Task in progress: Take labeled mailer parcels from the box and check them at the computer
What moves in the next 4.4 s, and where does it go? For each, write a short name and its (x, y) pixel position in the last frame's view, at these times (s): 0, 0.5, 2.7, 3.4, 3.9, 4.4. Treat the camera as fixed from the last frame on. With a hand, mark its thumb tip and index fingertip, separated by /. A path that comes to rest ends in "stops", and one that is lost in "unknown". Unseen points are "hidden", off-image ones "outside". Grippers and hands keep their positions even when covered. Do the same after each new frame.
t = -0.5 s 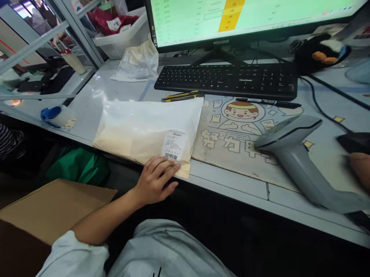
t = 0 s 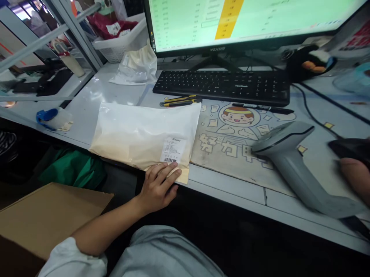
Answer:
left hand: (176, 183)/(181, 170) (182, 187)/(186, 171) (210, 237)/(195, 214) (163, 155)/(168, 150) unknown

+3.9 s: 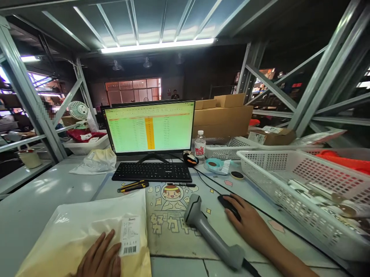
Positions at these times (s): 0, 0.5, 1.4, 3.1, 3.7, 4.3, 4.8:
flat white and yellow mailer with barcode label: (91, 239) (90, 236) (82, 240) hidden hidden hidden hidden
crinkled white and yellow plastic mailer: (96, 162) (96, 162) (96, 162) (96, 162) (96, 162) (98, 159) (66, 169)

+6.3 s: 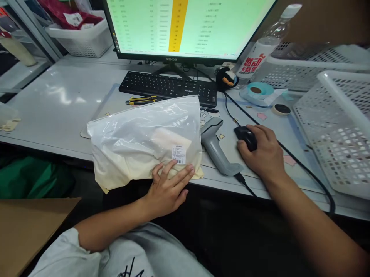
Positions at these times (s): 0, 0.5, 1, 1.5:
left hand: (187, 189)/(194, 171) (185, 187)/(194, 171) (173, 184)/(181, 169) (175, 185)/(182, 169)

